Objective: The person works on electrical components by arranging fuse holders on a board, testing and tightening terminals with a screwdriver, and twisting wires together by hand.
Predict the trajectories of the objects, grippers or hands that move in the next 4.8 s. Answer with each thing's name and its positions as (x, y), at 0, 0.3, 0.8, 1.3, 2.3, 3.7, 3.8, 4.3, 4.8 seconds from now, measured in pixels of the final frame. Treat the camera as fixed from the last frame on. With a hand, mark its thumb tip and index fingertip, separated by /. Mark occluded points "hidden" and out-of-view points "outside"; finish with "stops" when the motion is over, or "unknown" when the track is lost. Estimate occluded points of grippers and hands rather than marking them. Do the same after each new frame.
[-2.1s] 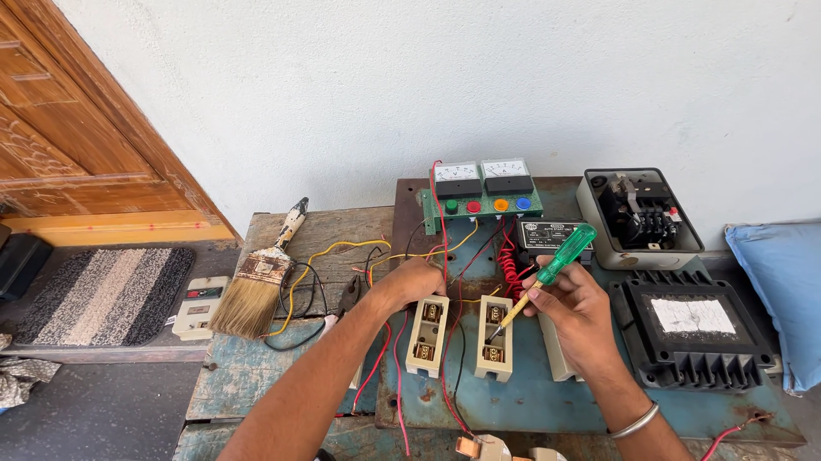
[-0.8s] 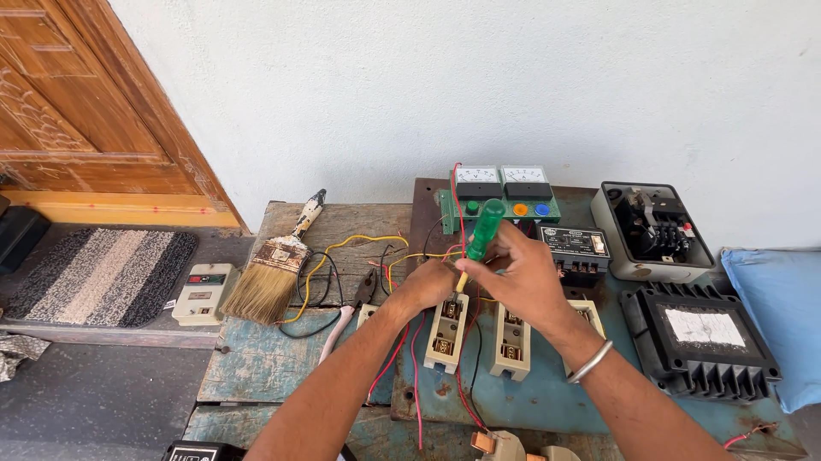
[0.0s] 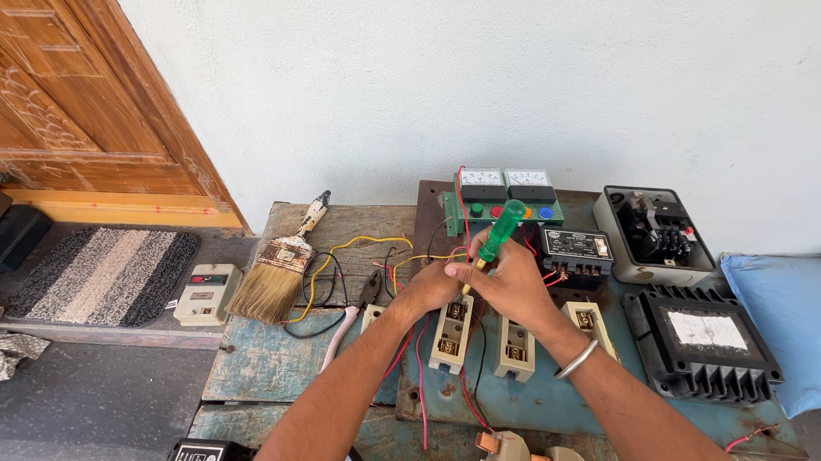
green-handled screwdriver: (485, 257) (474, 256) (481, 261) (466, 245) (480, 255) (491, 244) (492, 253) (487, 262) (475, 270)
left hand: (460, 277)/(461, 283) (459, 282)/(461, 284) (459, 281)/(455, 287) (460, 277)/(463, 282) (522, 252)/(478, 253) (468, 338)/(452, 286) (469, 339)/(453, 284) (468, 340)/(450, 284) (471, 335)/(446, 283)
right hand: (449, 270)/(464, 252) (458, 277)/(452, 265) (455, 275)/(455, 247) (445, 264)/(478, 266) (491, 209)/(461, 214) (502, 168)/(517, 208) (502, 180)/(519, 219) (499, 190)/(511, 228) (489, 196)/(482, 229)

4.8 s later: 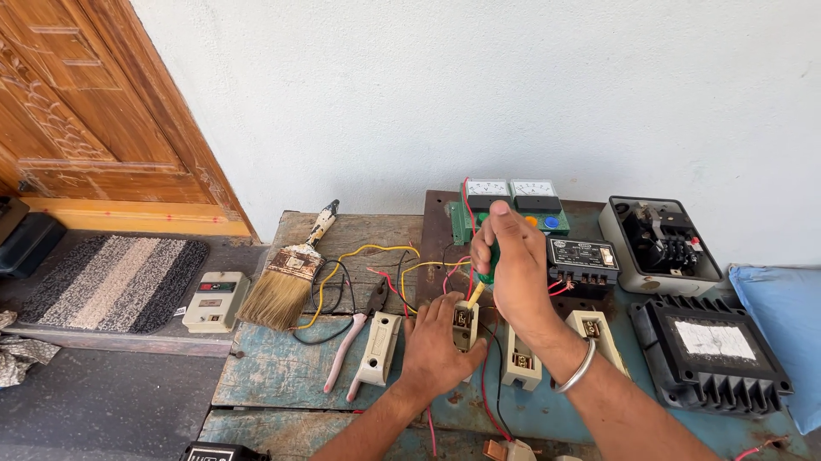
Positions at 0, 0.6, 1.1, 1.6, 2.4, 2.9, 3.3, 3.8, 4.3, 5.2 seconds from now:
green-handled screwdriver: (485, 279) (481, 257) (481, 265) (484, 264) (487, 271) (487, 270) (490, 270) (475, 281) (476, 268) (695, 320)
left hand: (481, 345)/(456, 293) (475, 281)/(483, 277) (485, 287)/(479, 273) (484, 288)/(486, 285) (483, 287)/(487, 300) (481, 285)/(486, 297) (467, 353)/(452, 307) (487, 365)/(435, 309) (453, 384)/(452, 301) (477, 353)/(446, 268)
right hand: (499, 208)/(492, 239) (452, 258)/(498, 240) (475, 246)/(506, 219) (469, 255)/(511, 240) (484, 252)/(463, 238) (471, 212)/(471, 230) (477, 211)/(502, 240) (473, 220)/(471, 251) (472, 193)/(491, 233) (671, 319)/(687, 331)

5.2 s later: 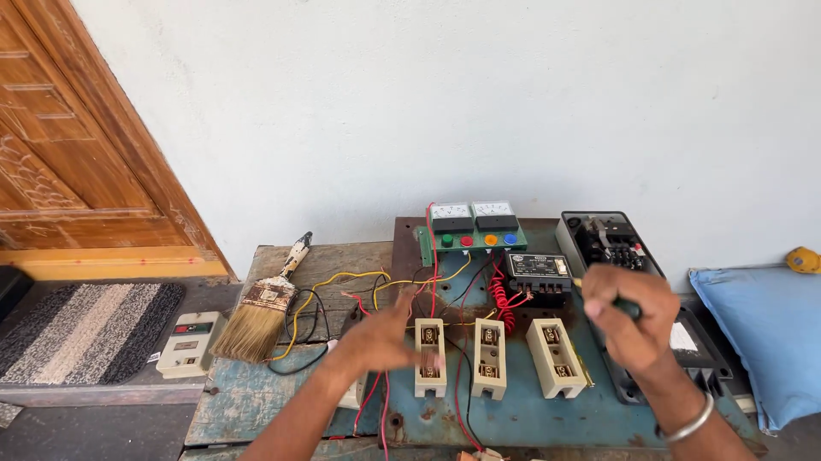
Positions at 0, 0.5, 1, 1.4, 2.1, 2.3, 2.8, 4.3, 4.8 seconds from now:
green-handled screwdriver: (613, 302) (583, 366) (585, 370) (578, 361) (573, 367) (575, 372) (571, 377) (587, 364) (588, 364)
long red wire: (435, 260) (433, 242) (409, 155) (522, 171) (521, 261) (622, 204) (551, 210) stops
thin red wire: (457, 397) (457, 397) (457, 397) (457, 397) (457, 397) (457, 397) (457, 397) (477, 428) (463, 286)
thin black wire: (470, 378) (470, 378) (470, 378) (470, 378) (470, 378) (470, 378) (470, 378) (486, 429) (466, 262)
left hand: (442, 357)/(409, 281) (434, 214)/(429, 224) (386, 77)/(402, 96) (545, 106)/(544, 132) (572, 230)/(560, 218) (573, 224)/(560, 212) (427, 260)/(419, 257) (467, 416)/(478, 418) (476, 284)/(484, 288)
right hand: (593, 303)/(609, 313) (578, 388)/(587, 379) (560, 400)/(572, 394) (558, 381)/(565, 391) (556, 379)/(561, 391) (556, 378)/(559, 392) (569, 386)/(570, 394) (572, 395)/(589, 397) (562, 377)/(576, 380)

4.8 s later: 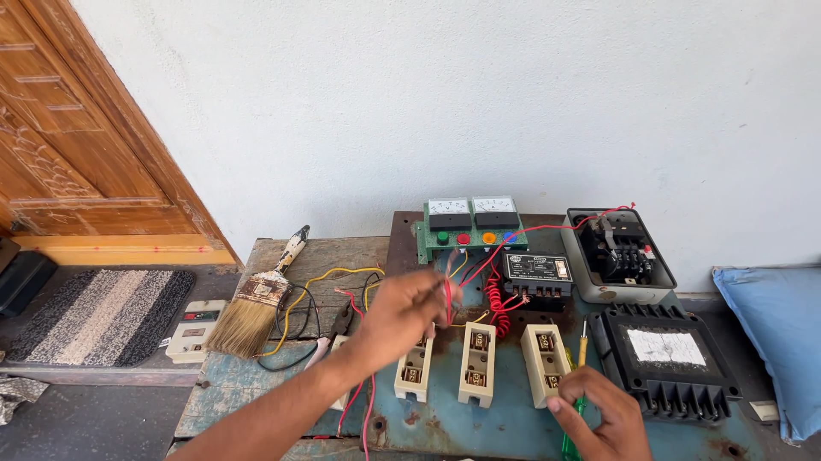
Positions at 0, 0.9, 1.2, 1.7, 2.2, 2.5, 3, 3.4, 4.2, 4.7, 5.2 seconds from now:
long red wire: (511, 239) (511, 239) (511, 239) (511, 239) (511, 239) (511, 239) (511, 239) (474, 218) (426, 231) (444, 219) (429, 256)
thin red wire: (448, 297) (564, 272) (541, 276) (548, 251) (565, 231) (577, 237) (568, 236) (557, 232) (570, 218) stops
thin black wire: (450, 271) (545, 273) (525, 265) (412, 199) (480, 203) (590, 253) (539, 198) (522, 200) (595, 191) stops
left hand: (455, 297)/(465, 302) (530, 275)/(533, 273) (499, 263)/(506, 265) (530, 234)/(532, 222) (509, 263)/(503, 260) (498, 236)/(487, 214) (525, 252)/(509, 214) (471, 271)/(468, 271) (433, 254)/(430, 265) (459, 305)/(445, 280) (467, 304)/(482, 282)
right hand: (551, 399)/(566, 403) (613, 269)/(598, 278) (598, 293)/(617, 267) (560, 289)/(557, 286) (595, 280)/(580, 274) (644, 284)/(622, 278) (597, 283)/(584, 277) (594, 277)/(585, 268) (616, 280)/(610, 273) stops

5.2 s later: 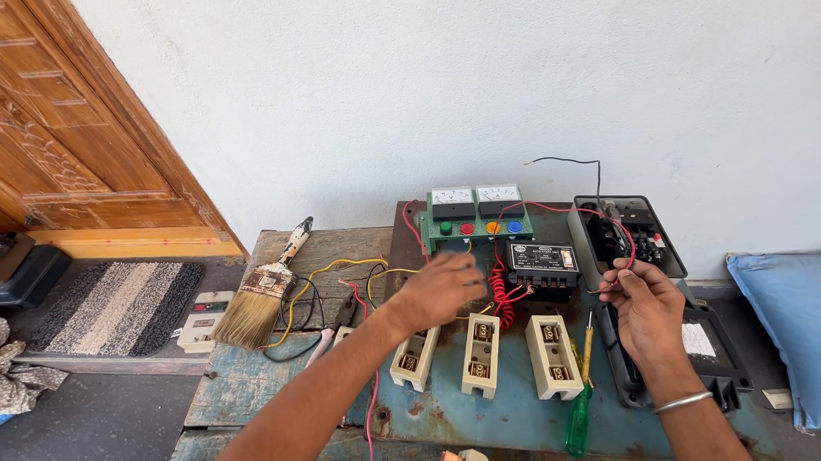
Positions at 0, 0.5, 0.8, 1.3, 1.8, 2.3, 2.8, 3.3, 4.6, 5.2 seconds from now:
thin red wire: (577, 210) (577, 208) (615, 253) (583, 232) (626, 246) (601, 268) (614, 268) (623, 262) (613, 255) (629, 245)
thin black wire: (599, 179) (596, 177) (527, 175) (561, 179) (660, 242) hidden hidden hidden (682, 250) (707, 244)
yellow wire: (369, 284) (395, 280) (598, 249) (532, 288) (654, 313) (623, 349) (606, 311) (605, 333) (480, 309) (429, 295)
thin black wire: hidden hidden (575, 253) (605, 274) (628, 290) (772, 337) (560, 308) (562, 168) (627, 309) (699, 208)
left hand: (468, 294)/(483, 273) (515, 245)/(509, 263) (586, 170)/(600, 209) outside (572, 299)/(571, 324) (584, 304)/(587, 316) (526, 259)/(550, 280) (554, 181)/(564, 212) (444, 296)/(460, 316) (421, 259)/(427, 265)
right hand: (625, 271)/(618, 263) (624, 269)/(616, 263) (608, 277)/(607, 272) (625, 278)/(611, 274) (699, 297)/(687, 305) (666, 320)/(659, 337) (719, 310)/(675, 335) (700, 290)/(677, 308) (663, 290)/(664, 287) (680, 284)/(694, 297)

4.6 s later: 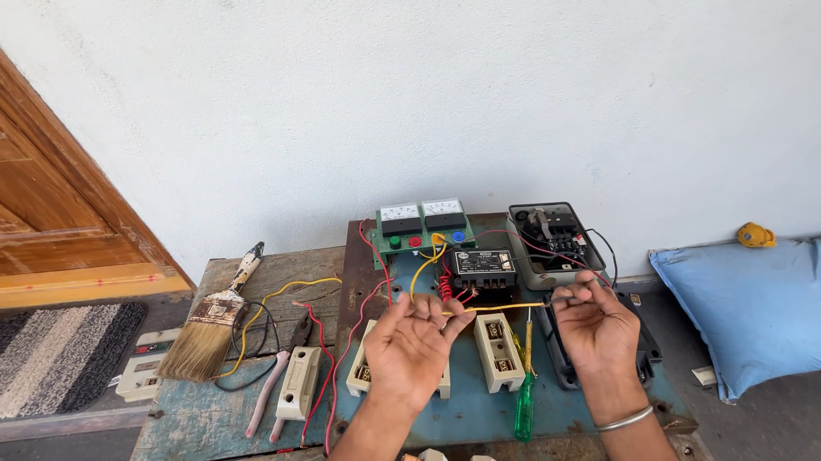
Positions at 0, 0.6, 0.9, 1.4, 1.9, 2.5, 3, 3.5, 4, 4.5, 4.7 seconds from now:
thin red wire: (552, 252) (564, 242) (544, 227) (580, 232) (561, 231) (526, 212) (544, 267) stops
thin black wire: (608, 243) (626, 236) (605, 233) (610, 212) (582, 203) (577, 202) hidden hidden hidden hidden hidden
yellow wire: (436, 311) (391, 306) (392, 354) stops
thin black wire: (564, 298) (611, 204) (548, 188) (546, 177) (514, 180) (513, 296) (511, 206) (508, 205) (520, 196) (510, 292) (512, 294)
left hand: (401, 300)/(415, 317) (379, 270)/(385, 275) (502, 285)/(480, 259) (566, 208)/(561, 245) (551, 226)/(511, 224) (486, 308)/(483, 318) (490, 310)/(485, 321) (489, 311)/(483, 321) (488, 311)/(480, 328) stops
right hand: (596, 281)/(596, 277) (608, 273)/(621, 284) (557, 272)/(575, 278) (561, 250)/(544, 244) (536, 261)/(534, 260) (536, 263)/(543, 271) (582, 267)/(596, 274) (502, 214)/(503, 207) (515, 209)/(523, 205) (525, 218)/(542, 213) (533, 215)/(538, 213)

